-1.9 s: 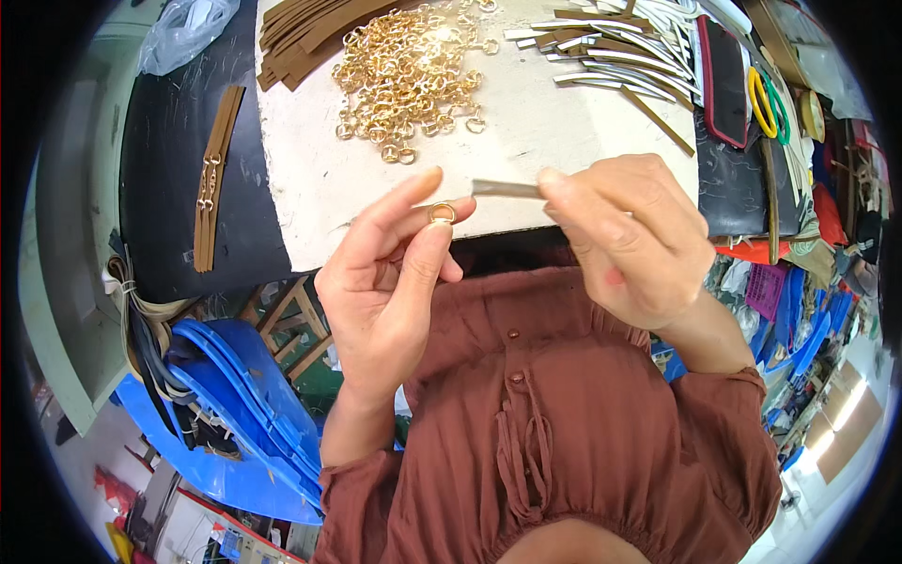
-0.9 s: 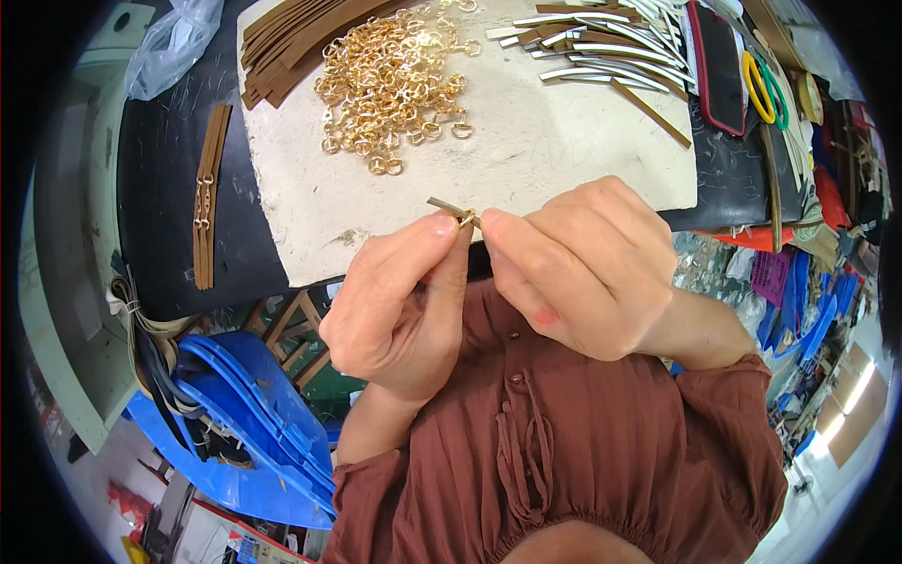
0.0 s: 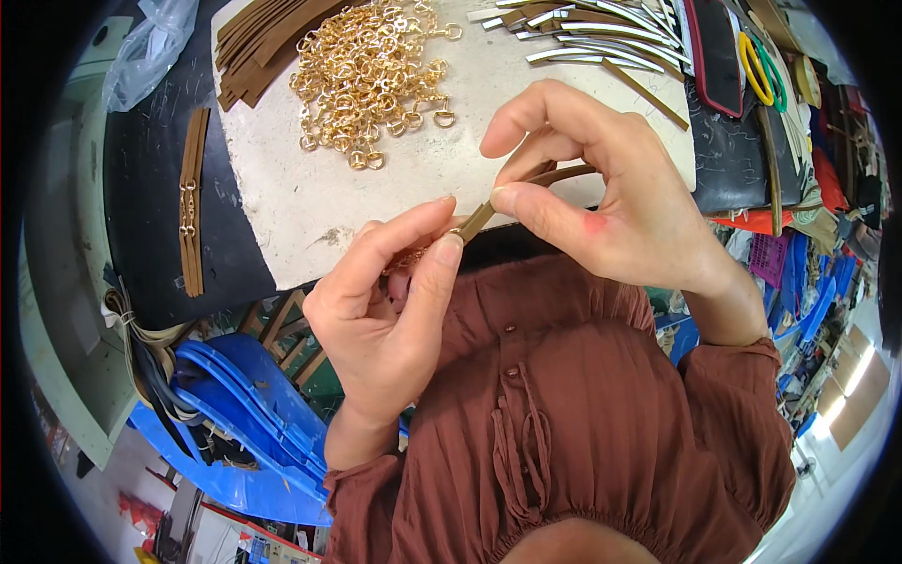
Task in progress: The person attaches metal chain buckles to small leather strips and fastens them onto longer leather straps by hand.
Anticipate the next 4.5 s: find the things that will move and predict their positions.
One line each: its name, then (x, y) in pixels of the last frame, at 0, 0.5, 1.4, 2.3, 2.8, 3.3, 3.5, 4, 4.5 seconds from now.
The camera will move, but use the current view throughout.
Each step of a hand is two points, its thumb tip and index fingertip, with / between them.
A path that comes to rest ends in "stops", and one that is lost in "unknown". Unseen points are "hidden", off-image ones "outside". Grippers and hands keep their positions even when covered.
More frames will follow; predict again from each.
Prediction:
gold chain buckle: (420, 254) (373, 266) hidden (503, 171) (500, 175) (500, 184) (517, 182) (513, 172) (507, 175)
short brown leather strip: (510, 192) (493, 178) (786, 157) (428, 203) (427, 204) (450, 197) (449, 201) (447, 195) hidden
short brown leather strip: hidden hidden (710, 249) (506, 234) (504, 239) hidden hidden hidden (583, 168)
long brown leather strap: hidden hidden (509, 9) (444, 188) (438, 191) (484, 176) (491, 174) (493, 173) (499, 169)
left hand: (451, 242)/(438, 200) (420, 239)/(386, 219) (465, 60)/(471, 40) (427, 253)/(403, 231) (423, 257)/(403, 235) (417, 259)/(400, 235) (415, 254)/(400, 231) (442, 252)/(411, 214) (490, 242)/(462, 178)
right hand: (513, 197)/(497, 151) (497, 198)/(473, 105) (784, 171)/(769, 151) (437, 191)/(465, 200) (437, 193)/(461, 199) (503, 185)/(508, 176) (539, 173)/(550, 176) (530, 164)/(542, 167) (528, 166)/(540, 165)

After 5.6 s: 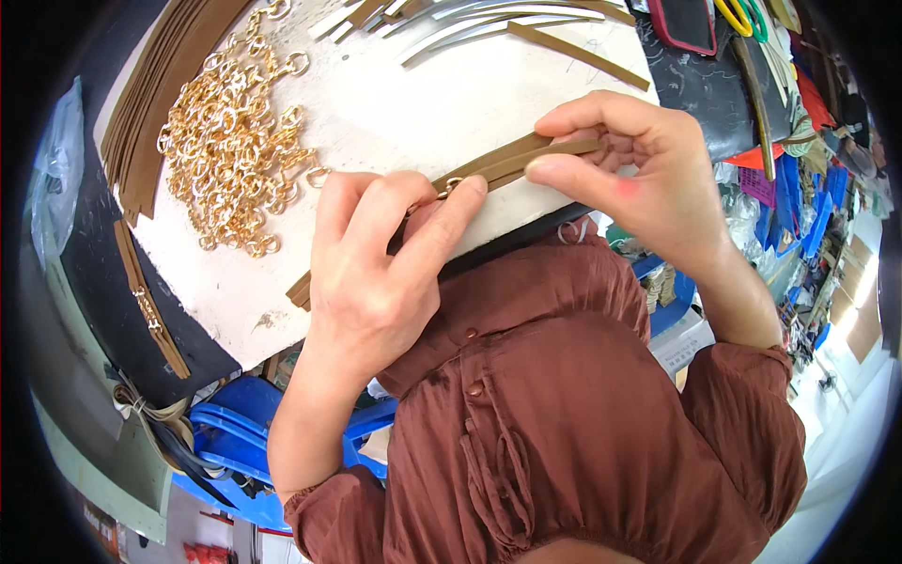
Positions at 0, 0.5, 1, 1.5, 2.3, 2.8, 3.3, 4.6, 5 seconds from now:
gold chain buckle: (440, 193) (445, 192) (442, 192) (439, 192) (420, 201) (421, 206) (423, 210) (150, 308) (158, 284)
short brown leather strip: hidden (300, 297) (300, 297) (300, 297) (300, 297) (324, 284) (354, 268) (172, 344) (180, 318)
short brown leather strip: (528, 159) (515, 162) (510, 163) (506, 151) (506, 151) (506, 151) (506, 159) (158, 203) (159, 221)
long brown leather strap: (454, 180) (449, 184) (439, 187) (446, 182) (412, 209) (412, 209) (415, 226) (155, 316) (165, 292)
left hand: (421, 222)/(472, 185) (423, 224)/(468, 186) (426, 241)/(461, 182) (423, 241)/(448, 191) (384, 334)/(299, 271) (436, 299)/(350, 239) (332, 283)/(309, 265) (185, 377)/(178, 372) (181, 349)/(167, 348)
right hand: (547, 155)/(554, 143) (569, 142)/(570, 139) (564, 145)/(577, 137) (626, 166)/(588, 122) (513, 223)/(489, 166) (426, 290)/(382, 222) (524, 174)/(513, 144) (126, 243)/(121, 241) (136, 232)/(124, 232)

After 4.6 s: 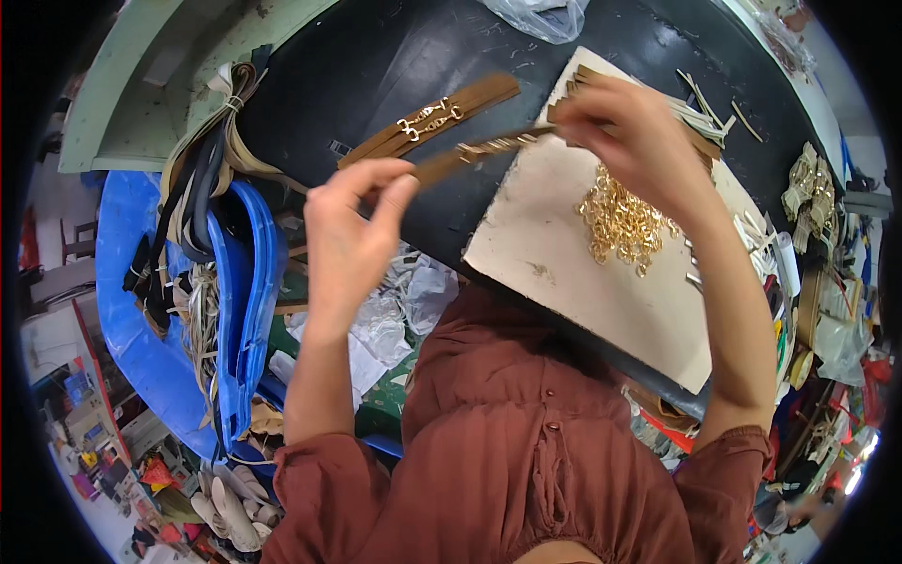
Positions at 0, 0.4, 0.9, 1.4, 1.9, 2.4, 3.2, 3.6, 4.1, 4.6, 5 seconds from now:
gold chain buckle: (493, 145) (437, 124) (421, 130) (645, 65) (704, 91) (729, 101) hidden hidden hidden hidden hidden
short brown leather strip: (437, 165) (389, 151) hidden hidden hidden hidden hidden hidden hidden hidden hidden
short brown leather strip: (545, 131) (474, 108) hidden hidden hidden hidden hidden hidden hidden hidden hidden
long brown leather strap: (482, 149) (428, 132) (420, 134) (642, 68) (699, 87) (726, 100) hidden hidden hidden hidden hidden
bunch of brown straps with gold buckles: (428, 118) (423, 120) (417, 125) (650, 62) (710, 85) (733, 99) hidden hidden hidden hidden hidden
short brown leather strip: hidden hidden hidden hidden hidden hidden hidden (707, 294) (685, 324) (637, 281) (673, 358)
white backing paper strip: hidden hidden hidden hidden hidden hidden hidden (708, 291) (696, 347) (683, 390) hidden
left hand: (408, 187)/(405, 175) (371, 162)/(359, 142) (371, 168)/(365, 158) (578, 58)/(573, 51) (676, 56)/(668, 49) (704, 70)/(699, 65) (713, 243)/(719, 226) (695, 288)/(699, 274) (670, 325)/(689, 314) (597, 261)/(605, 237) (645, 332)/(669, 326)
right hand: (575, 136)/(569, 125) (485, 94)/(479, 78) (478, 113)/(482, 98) (701, 88)/(697, 81) (734, 116)/(735, 118) (756, 122)/(755, 126) (725, 268)/(729, 265) (711, 322)/(722, 314) (682, 341)/(698, 325) (691, 391)/(695, 387) (678, 370)/(695, 357)

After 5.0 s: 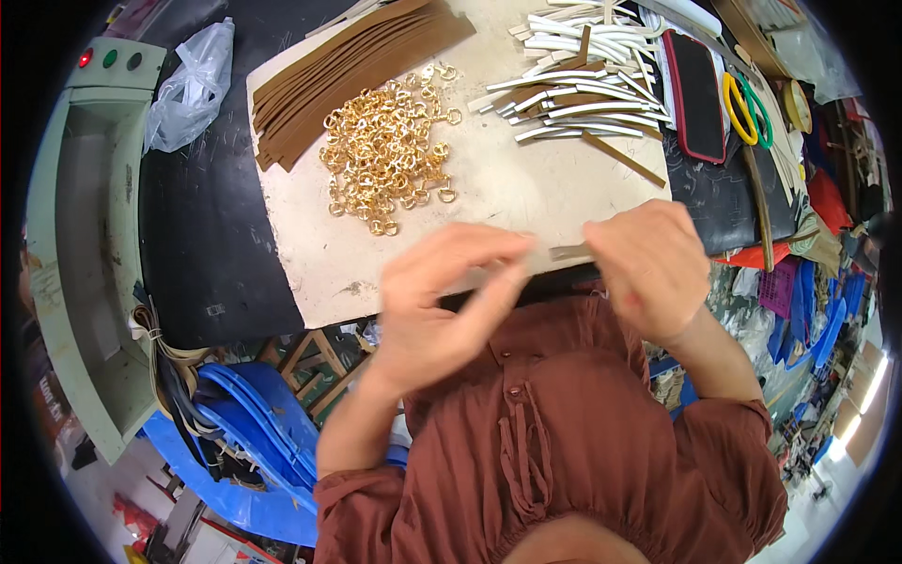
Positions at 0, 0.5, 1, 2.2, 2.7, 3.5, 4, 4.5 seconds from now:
short brown leather strip: (571, 252) (537, 184) (543, 135) (507, 228) (490, 230) (502, 249) (523, 260) (489, 292)
gold chain buckle: hidden hidden (493, 198) (465, 218) (487, 232) (483, 255) (482, 274) (444, 268)
left hand: (494, 261)/(511, 234) (452, 193)/(455, 169) (466, 215)/(496, 176) (462, 239)/(449, 214) (481, 247)/(470, 233) (472, 263)/(478, 232) (482, 278)/(489, 249) (398, 234)/(395, 202)
right hand: (600, 254)/(595, 234) (533, 205)/(532, 176) (520, 188)/(516, 149) (547, 242)/(538, 222) (535, 249)/(522, 234) (530, 253)/(530, 240) (536, 266)/(532, 251) (515, 292)/(512, 277)

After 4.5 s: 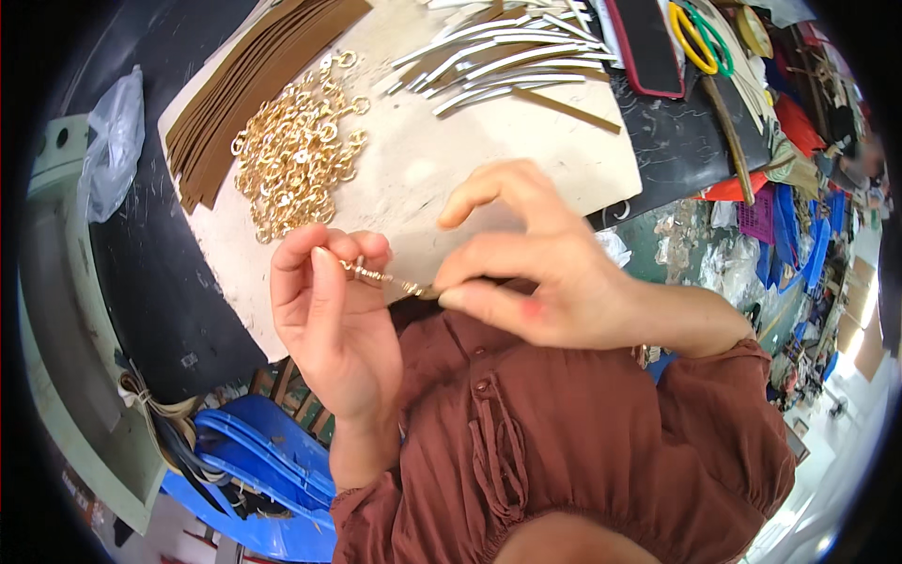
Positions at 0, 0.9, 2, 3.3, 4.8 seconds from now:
short brown leather strip: (434, 292) hidden (381, 341) hidden hidden
gold chain buckle: (378, 276) (413, 327) (342, 338) (387, 260) (371, 300)
short brown leather strip: (567, 110) (461, 259) (406, 259) (412, 260) (465, 216)
left hand: (321, 250)/(311, 215) (453, 285)/(448, 271) (332, 294)/(334, 273) (393, 273)/(363, 267) (406, 281)/(377, 251)
right hand: (464, 285)/(456, 271) (491, 271)/(480, 258) (615, 227)/(611, 220) (463, 274)/(430, 265) (454, 243)/(429, 192)

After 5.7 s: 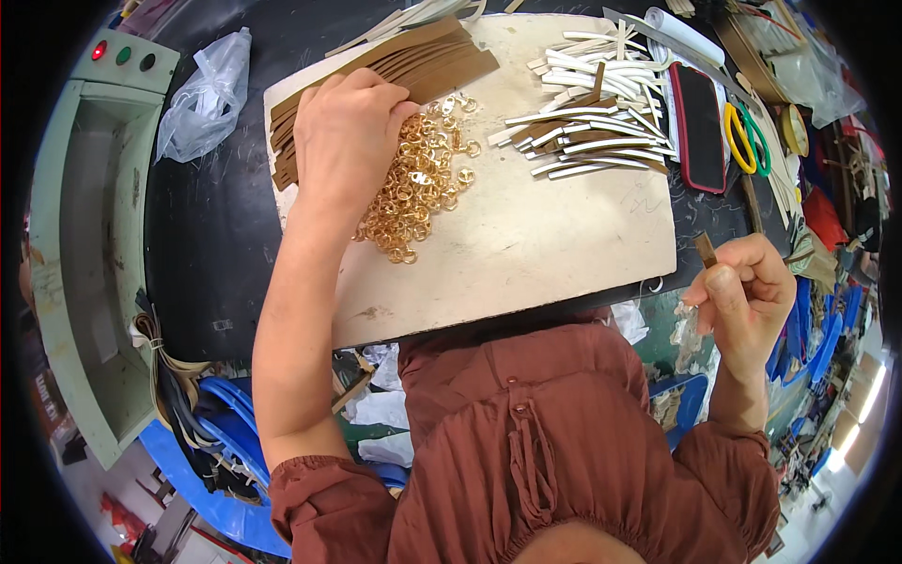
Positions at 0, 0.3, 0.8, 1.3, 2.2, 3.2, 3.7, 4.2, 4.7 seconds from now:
short brown leather strip: hidden hidden (669, 324) hidden hidden hidden hidden (585, 267) (581, 267)
gold chain buckle: hidden hidden hidden hidden (503, 278) (517, 274) (512, 273) (531, 274) (540, 264)
short brown leather strip: (706, 252) (685, 247) (710, 302) (575, 243) (435, 295) (462, 288) (415, 295) stops
long brown leather strap: hidden (416, 96) (570, 253) (508, 271) (455, 287) (499, 275) (502, 273) (551, 261) (545, 261)
left hand: (404, 104)/(398, 99) (400, 106)/(394, 93) (535, 239)/(542, 226) (479, 329)/(454, 298) (439, 335)/(425, 317) (450, 332)/(425, 299) (468, 343)/(439, 302) (539, 294)/(543, 254) (512, 282)/(546, 265)
right hand: (709, 267)/(709, 260) (700, 290)/(703, 280) (709, 298)/(697, 296) (595, 251)/(593, 255) (457, 286)/(474, 292) (532, 269)/(542, 270) (531, 268)/(543, 270) (587, 266)/(590, 267) (584, 263)/(590, 260)

